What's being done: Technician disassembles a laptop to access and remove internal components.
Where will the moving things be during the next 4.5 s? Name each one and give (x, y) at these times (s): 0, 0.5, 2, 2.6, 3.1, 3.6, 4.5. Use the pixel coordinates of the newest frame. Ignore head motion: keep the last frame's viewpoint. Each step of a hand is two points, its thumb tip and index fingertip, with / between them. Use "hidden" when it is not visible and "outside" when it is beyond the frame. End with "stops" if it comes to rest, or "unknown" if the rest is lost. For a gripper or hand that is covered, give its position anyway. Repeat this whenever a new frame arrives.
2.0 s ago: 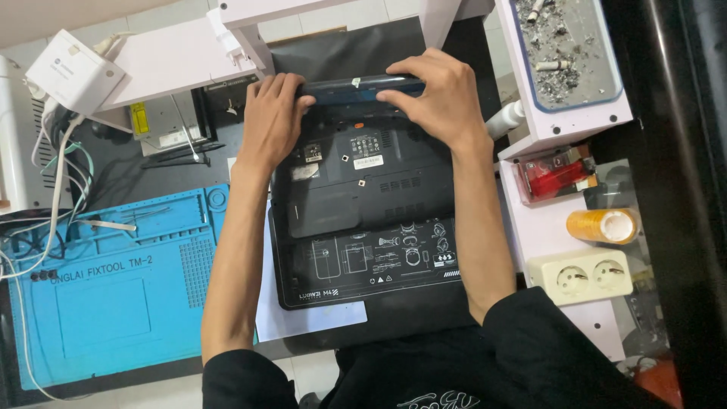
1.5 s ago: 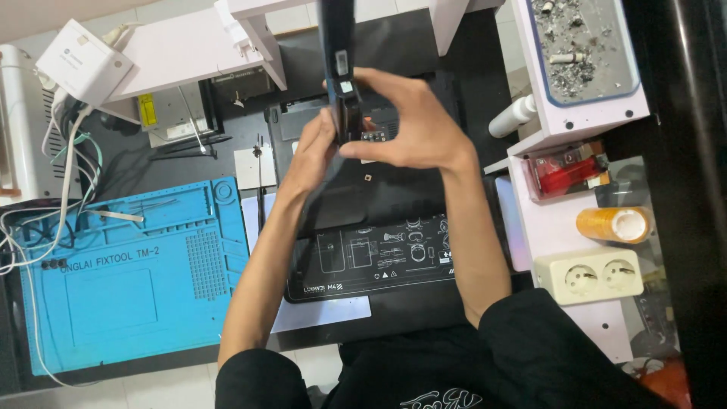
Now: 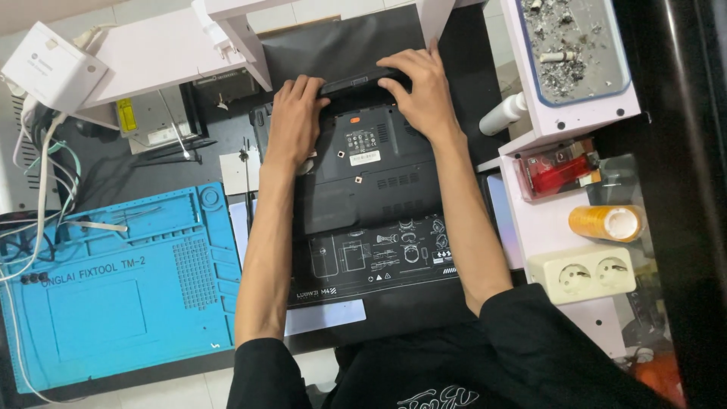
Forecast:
right hand: (383, 81)/(381, 66) (384, 76)/(382, 59) (381, 84)/(379, 66) (383, 88)/(382, 74) (386, 96)/(379, 74) (371, 98)/(370, 74) (371, 83)/(379, 76)

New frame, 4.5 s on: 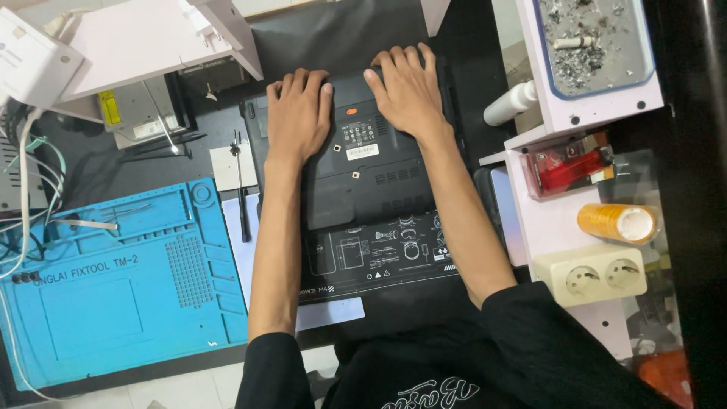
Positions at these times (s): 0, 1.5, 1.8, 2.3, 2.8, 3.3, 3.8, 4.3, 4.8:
left hand: (327, 87)/(326, 75) (313, 108)/(289, 83) (302, 116)/(284, 91) (302, 114)/(285, 91) (302, 115)/(285, 91) (303, 115)/(286, 90) (216, 171)/(218, 153) (219, 175)/(218, 161) (219, 176)/(219, 161)
right hand: (369, 73)/(378, 65) (371, 92)/(376, 61) (373, 91)/(378, 68) (376, 90)/(377, 69) (371, 89)/(373, 71) (375, 88)/(377, 72) stops

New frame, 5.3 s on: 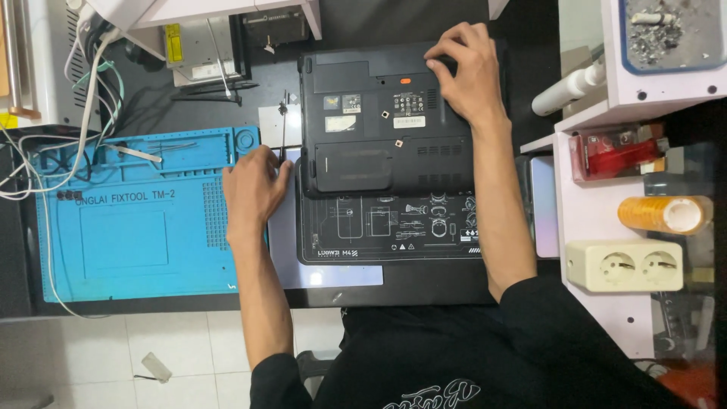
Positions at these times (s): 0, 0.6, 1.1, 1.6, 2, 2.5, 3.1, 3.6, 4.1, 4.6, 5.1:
black-handled screwdriver: (283, 145) (293, 124) (352, 80) (359, 83) (360, 80) (363, 71) (362, 67) (352, 74) (334, 88) (333, 105) (336, 107)
left hand: (289, 164)/(273, 168) (291, 148)/(286, 141) (335, 77)/(331, 72) (345, 82)/(341, 72) (343, 84)/(345, 67) (345, 74)/(346, 54) (341, 71)/(343, 52) (332, 69)/(331, 58) (324, 80)/(312, 78) (328, 93)/(318, 93) (329, 96)/(321, 92)
right hand: (432, 63)/(432, 58) (425, 81)/(423, 69) (421, 105)/(420, 86) (424, 93)/(425, 85) (431, 85)/(433, 76) (445, 80)/(451, 72) (446, 75)/(448, 65) (446, 66)/(450, 61) (415, 105)/(419, 98) (406, 121)/(406, 115) (403, 126)/(404, 119)

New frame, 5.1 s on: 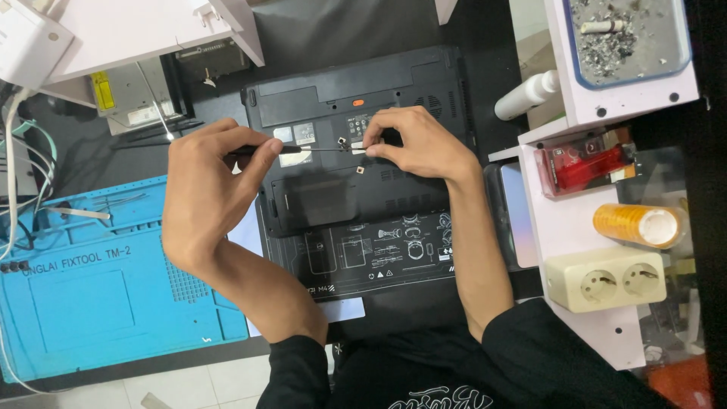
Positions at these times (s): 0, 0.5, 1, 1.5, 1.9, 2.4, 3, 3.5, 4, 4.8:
black-handled screwdriver: (290, 149) (302, 141) (329, 152) hidden hidden hidden hidden hidden (340, 142) (295, 123)
left hand: (278, 145)/(268, 140) (302, 128)/(285, 124) (329, 138)/(314, 133) (331, 186)/(341, 157) (335, 191)/(362, 146) (341, 181)/(339, 165) (353, 182)/(355, 170) (344, 178)/(345, 158) (336, 138)/(317, 132) (275, 110)/(264, 121)
right hand: (368, 152)/(369, 144) (359, 170)/(357, 159) (369, 164)/(362, 152) (371, 162)/(366, 150) (376, 160)/(372, 148) (376, 159)/(370, 149) (380, 160)/(376, 146) (373, 162)/(372, 147) (370, 164)/(359, 145) (404, 109)/(397, 105)

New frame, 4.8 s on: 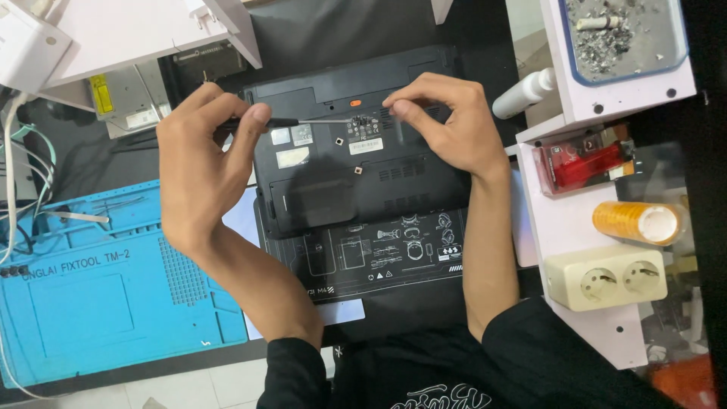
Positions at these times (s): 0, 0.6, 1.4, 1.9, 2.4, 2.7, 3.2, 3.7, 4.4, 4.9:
black-handled screwdriver: (287, 122) (293, 129) (302, 132) (303, 117) (286, 113) (293, 113) (296, 111) (305, 119) (338, 140) hidden
left hand: (267, 108)/(256, 120) (270, 110)/(261, 137) (279, 109)/(275, 144) (289, 116)/(273, 120) (266, 113)/(251, 108) (278, 113)/(261, 108) (282, 115)/(263, 105) (283, 103)/(283, 98) (340, 134)/(330, 125) (324, 187)/(333, 166)
right hand: (397, 106)/(390, 102) (382, 125)/(377, 111) (382, 122)/(385, 112) (385, 111)/(390, 103) (392, 105)/(395, 96) (395, 104)/(396, 98) (395, 107)/(397, 99) (367, 150)/(364, 140) (372, 171)/(364, 150) (372, 168)/(367, 148)

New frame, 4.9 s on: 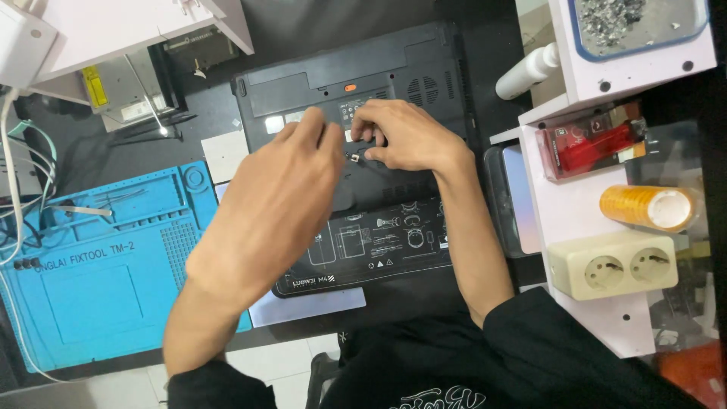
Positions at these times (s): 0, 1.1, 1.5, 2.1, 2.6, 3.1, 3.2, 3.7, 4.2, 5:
black-handled screwdriver: hidden hidden hidden (297, 93) (299, 93) (304, 103) (304, 105) (305, 105) (307, 105) (292, 99)
left hand: (313, 181)/(321, 160) (330, 166)/(327, 146) (325, 169)/(324, 158) (281, 86)/(264, 84) (275, 91)/(270, 91) (281, 99)/(271, 101) (278, 97)/(269, 104) (275, 90)/(275, 119) (275, 86)/(275, 119) (261, 89)/(255, 97)
right hand: (369, 158)/(363, 137) (372, 156)/(359, 132) (370, 155)/(362, 133) (377, 124)/(368, 100) (400, 88)/(400, 73) (395, 96)/(401, 69) (393, 97)/(397, 70) (397, 96)/(400, 75) (403, 94)/(402, 84) (418, 73)/(420, 66)

